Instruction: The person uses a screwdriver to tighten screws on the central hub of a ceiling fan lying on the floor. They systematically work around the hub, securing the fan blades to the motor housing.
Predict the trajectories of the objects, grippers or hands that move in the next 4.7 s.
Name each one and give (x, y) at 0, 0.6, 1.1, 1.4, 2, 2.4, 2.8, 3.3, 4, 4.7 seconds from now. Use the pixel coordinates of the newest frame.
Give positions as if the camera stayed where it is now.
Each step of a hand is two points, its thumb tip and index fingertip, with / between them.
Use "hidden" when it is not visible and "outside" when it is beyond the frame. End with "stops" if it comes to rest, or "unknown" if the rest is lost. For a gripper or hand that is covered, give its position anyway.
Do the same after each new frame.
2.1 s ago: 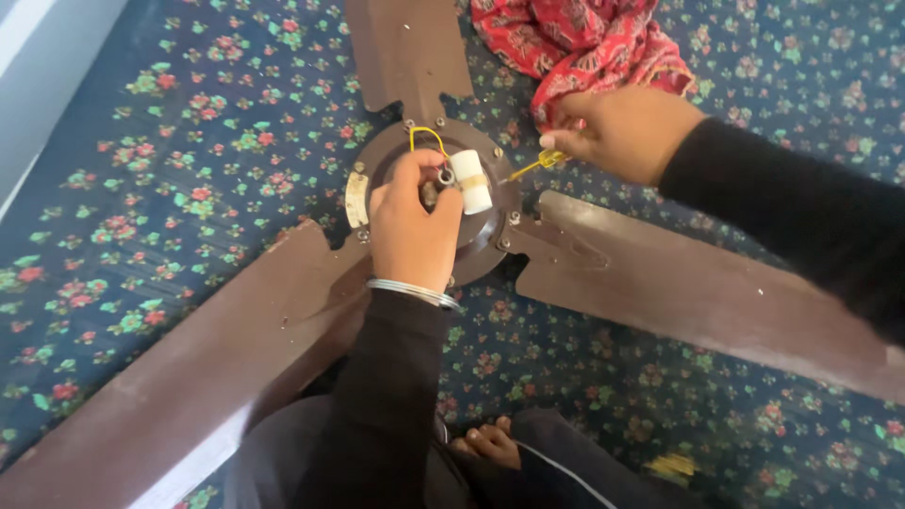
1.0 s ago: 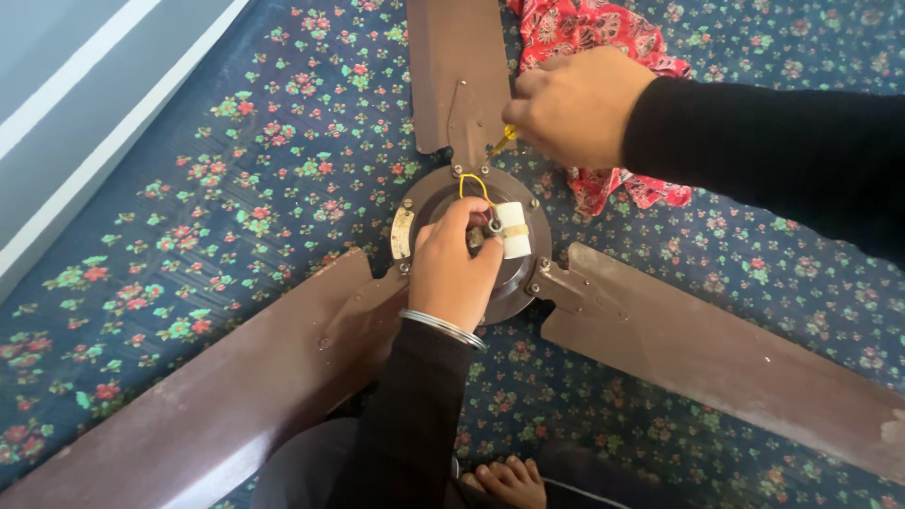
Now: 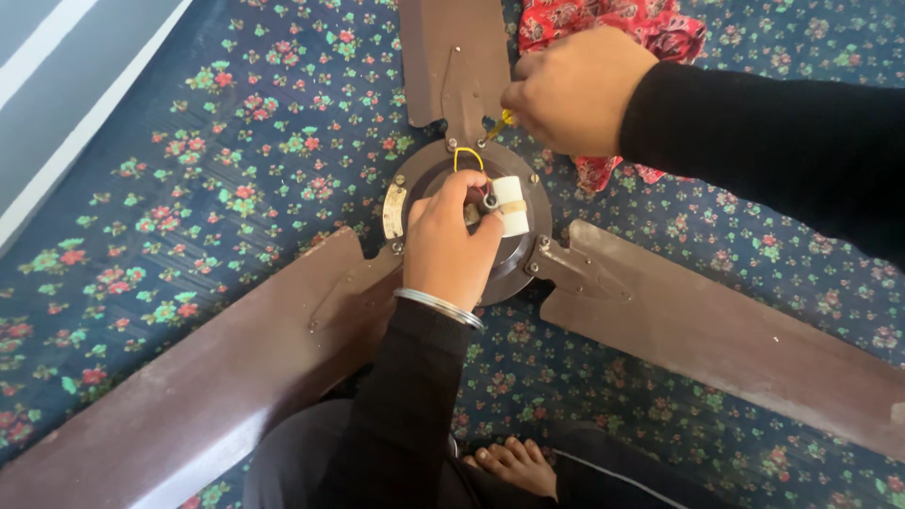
yellow-handled screwdriver: (506, 117) (488, 130) (498, 126) (490, 127) (489, 129) (495, 131) (504, 123) (491, 134) (485, 115) (482, 131)
left hand: (494, 219)/(483, 184) (494, 219)/(484, 185) (493, 217)/(481, 183) (495, 216)/(485, 182) (492, 218)/(481, 181) (493, 216)/(481, 181) (495, 217)/(482, 180) (498, 215)/(486, 182) (501, 219)/(458, 138) (499, 223)/(467, 216)
right hand: (536, 123)/(533, 105) (512, 128)/(532, 123) (531, 117)/(493, 116) (514, 128)/(532, 114) (514, 120)/(504, 123) (516, 130)/(530, 139) (519, 134)/(525, 127) (510, 137)/(522, 139) (499, 115)/(492, 113) (499, 130)/(501, 122)

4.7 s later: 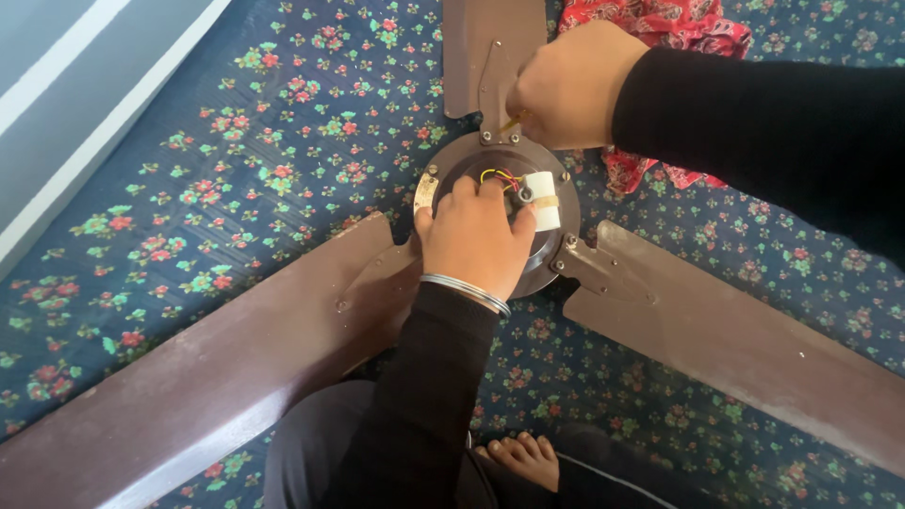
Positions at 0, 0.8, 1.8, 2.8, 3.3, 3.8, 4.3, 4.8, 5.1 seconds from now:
yellow-handled screwdriver: (515, 122) hidden (497, 122) (521, 118) (507, 123) (534, 116) (478, 99) (382, 109) (383, 129)
left hand: (526, 213)/(494, 204) (528, 213)/(499, 195) (518, 219)/(500, 185) (521, 216)/(503, 186) (524, 219)/(506, 191) (515, 215)/(501, 184) (521, 175)/(505, 105) (346, 105)/(347, 84) (342, 111)/(351, 97)
right hand: (532, 121)/(534, 114) (529, 136)/(536, 131) (523, 113)/(515, 112) (506, 120)/(521, 145) (546, 137)/(538, 128) (524, 109)/(524, 136) (494, 131)/(475, 92) (474, 208)/(469, 153) (493, 215)/(482, 187)

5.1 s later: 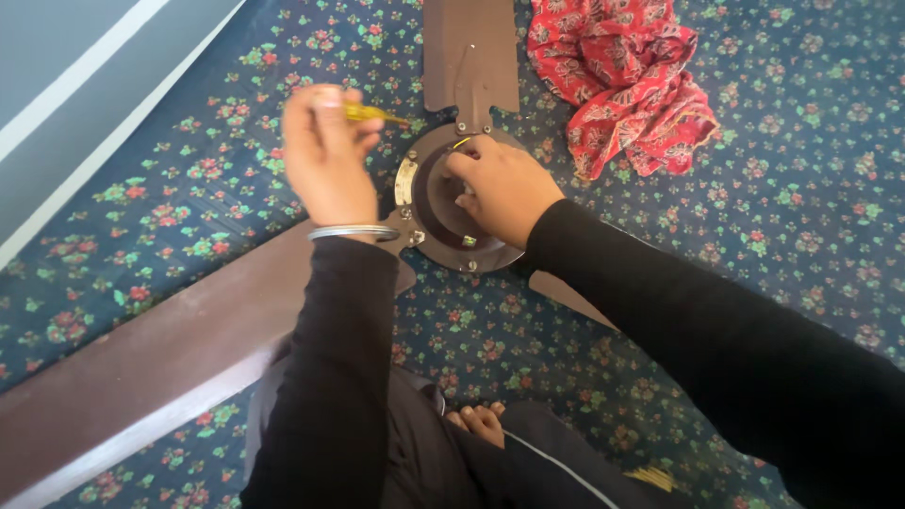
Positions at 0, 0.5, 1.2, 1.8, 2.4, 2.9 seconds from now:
yellow-handled screwdriver: (363, 113) (395, 128) (397, 133) (406, 150) (404, 136) (401, 136)
left hand: (327, 96)/(336, 86) (382, 107)/(382, 106) (383, 106)/(384, 99) (394, 123)/(394, 118) (392, 116)/(392, 111) (392, 113)/(390, 110)

